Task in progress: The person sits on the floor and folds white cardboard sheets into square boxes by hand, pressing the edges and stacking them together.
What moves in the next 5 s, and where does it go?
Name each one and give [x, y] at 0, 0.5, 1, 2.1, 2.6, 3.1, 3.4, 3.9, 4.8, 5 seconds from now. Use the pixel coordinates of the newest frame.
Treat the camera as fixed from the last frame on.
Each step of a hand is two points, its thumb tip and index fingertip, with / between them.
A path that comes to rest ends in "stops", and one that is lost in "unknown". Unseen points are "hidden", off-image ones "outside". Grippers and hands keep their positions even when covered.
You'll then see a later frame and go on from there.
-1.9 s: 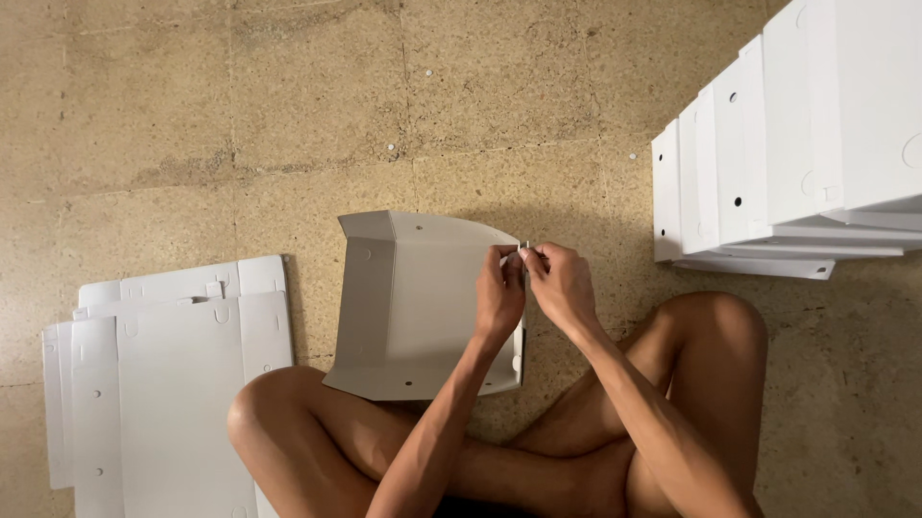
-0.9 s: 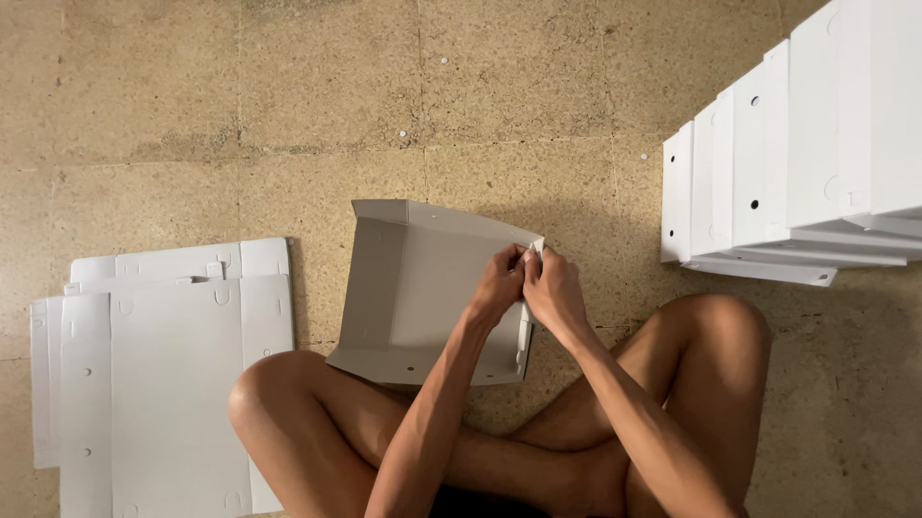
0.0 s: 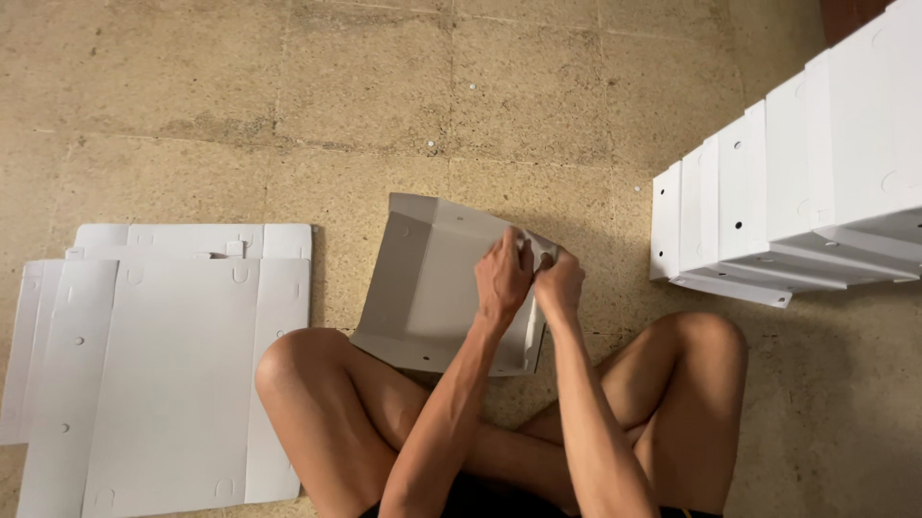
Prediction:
partly folded white cardboard box: [452, 288] [454, 300] [459, 303] [499, 273] [472, 289] [470, 283] [465, 287] [456, 292] stops
left hand: [526, 245]/[521, 243] [486, 250]/[494, 238] [489, 253]/[492, 256] [458, 226]/[464, 210] [573, 327]/[539, 278] [556, 300]/[545, 296] [542, 264]/[551, 250] [538, 257]/[529, 255] [528, 251]/[519, 253] [526, 253]/[519, 253]
right hand: [543, 256]/[545, 257] [544, 259]/[546, 240] [540, 259]/[542, 242] [585, 293]/[589, 271] [576, 318]/[568, 312] [581, 267]/[575, 263] [568, 289]/[563, 284] [564, 298]/[561, 275] [554, 272]/[550, 283] [553, 279]/[549, 291]

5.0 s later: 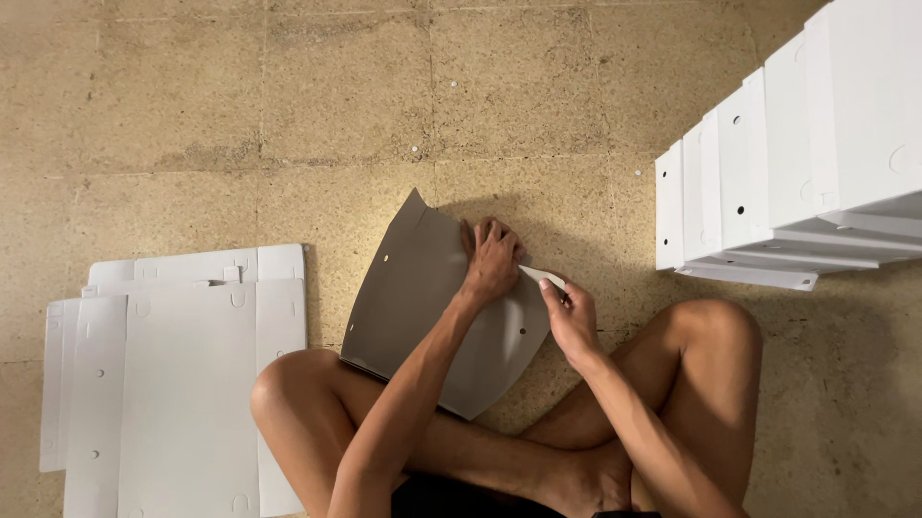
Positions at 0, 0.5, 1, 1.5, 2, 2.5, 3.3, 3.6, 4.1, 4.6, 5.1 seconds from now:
left hand: [520, 252]/[513, 252] [493, 240]/[504, 240] [506, 318]/[501, 283] [506, 338]/[509, 302] [509, 315]/[516, 312] [508, 305]/[509, 307] [516, 279]/[488, 285] [513, 270]/[500, 282] [506, 269]/[512, 288] [510, 282]/[517, 290] [507, 281]/[511, 290]
right hand: [542, 281]/[540, 293] [502, 278]/[501, 289] [539, 267]/[500, 291] [537, 271]/[510, 291] [562, 276]/[520, 291] [576, 278]/[531, 287] [539, 284]/[528, 284] [529, 262]/[536, 256] [511, 271]/[513, 288] [512, 272]/[507, 280] [511, 274]/[519, 284]

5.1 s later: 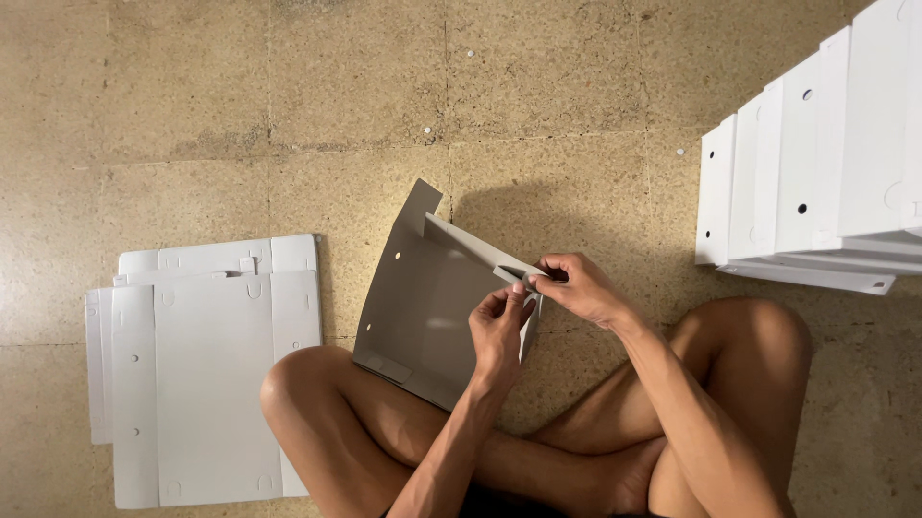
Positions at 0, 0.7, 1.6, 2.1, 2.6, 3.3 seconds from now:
partly folded white cardboard box: [444, 304] [440, 294] [433, 274] [425, 276] [428, 272] [430, 261]
left hand: [521, 281]/[527, 289] [524, 278]/[527, 288] [508, 267]/[513, 267] [505, 266]/[506, 266] [510, 270]/[506, 264] [512, 268]/[510, 263]
right hand: [523, 277]/[531, 289] [511, 285]/[526, 286] [521, 273]/[528, 288] [516, 270]/[507, 279] [523, 270]/[517, 271] [523, 269]/[520, 280]

